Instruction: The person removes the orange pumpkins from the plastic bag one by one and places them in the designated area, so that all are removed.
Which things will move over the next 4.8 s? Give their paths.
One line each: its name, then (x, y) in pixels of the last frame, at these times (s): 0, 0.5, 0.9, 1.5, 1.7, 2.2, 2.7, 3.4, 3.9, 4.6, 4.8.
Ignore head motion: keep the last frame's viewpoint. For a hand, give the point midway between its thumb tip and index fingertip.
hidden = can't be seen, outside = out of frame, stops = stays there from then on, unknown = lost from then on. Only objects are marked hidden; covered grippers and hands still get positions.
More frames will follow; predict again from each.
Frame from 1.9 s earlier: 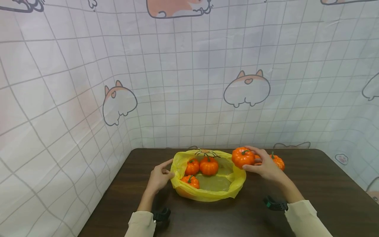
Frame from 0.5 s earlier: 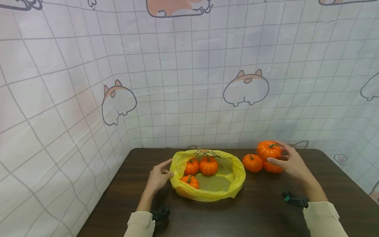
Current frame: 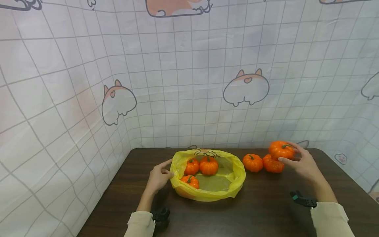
small orange pumpkin: (281, 151) (293, 154) (297, 159) (297, 164) stops
right hand: (279, 148) (289, 151) (295, 155) (295, 160) (294, 160) (293, 160) (293, 160) (295, 160) (284, 146) (233, 153) (218, 161)

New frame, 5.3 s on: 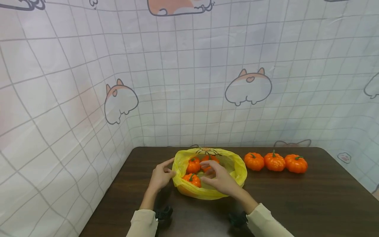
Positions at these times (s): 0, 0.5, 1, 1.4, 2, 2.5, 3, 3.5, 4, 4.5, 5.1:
small orange pumpkin: (191, 183) (191, 183) (191, 183) (191, 183) (196, 178) (199, 173) (203, 168) (207, 166) (211, 168) (223, 171) (240, 172)
right hand: (199, 169) (194, 170) (193, 177) (194, 177) (196, 171) (200, 168) (203, 163) (207, 161) (211, 164) (222, 167) (239, 168)

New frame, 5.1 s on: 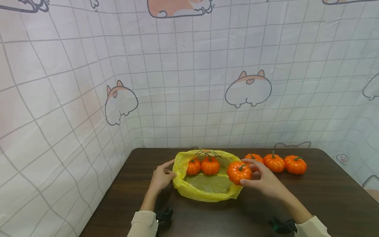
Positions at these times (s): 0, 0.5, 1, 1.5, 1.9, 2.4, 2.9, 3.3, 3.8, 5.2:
small orange pumpkin: (239, 173) (253, 171) (261, 170) (266, 171) (268, 174) (269, 176) stops
right hand: (239, 168) (253, 166) (261, 163) (264, 164) (266, 168) (266, 170) (266, 172) (267, 172) (268, 172) (249, 166)

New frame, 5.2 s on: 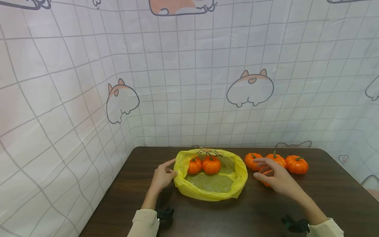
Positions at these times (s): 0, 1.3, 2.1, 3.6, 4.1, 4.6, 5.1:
small orange pumpkin: (211, 165) (211, 165) (211, 166) (218, 172) (223, 174) (227, 175) (235, 171)
right hand: (250, 165) (211, 163) (209, 162) (217, 169) (222, 170) (227, 171) (235, 168)

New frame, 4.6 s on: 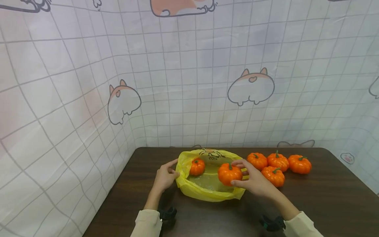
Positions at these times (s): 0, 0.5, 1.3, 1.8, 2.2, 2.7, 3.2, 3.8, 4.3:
small orange pumpkin: (230, 174) (237, 171) (250, 163) (261, 159) (275, 156) (287, 157) (295, 164) (297, 171) (297, 176)
right hand: (229, 171) (238, 168) (250, 160) (263, 156) (275, 152) (286, 153) (293, 160) (296, 167) (296, 171)

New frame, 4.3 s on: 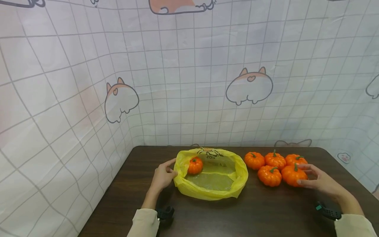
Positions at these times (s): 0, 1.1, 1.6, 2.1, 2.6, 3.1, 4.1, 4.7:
right hand: (293, 171) (293, 172) (293, 173) (293, 164) (264, 154) (219, 165) (198, 164) (194, 162)

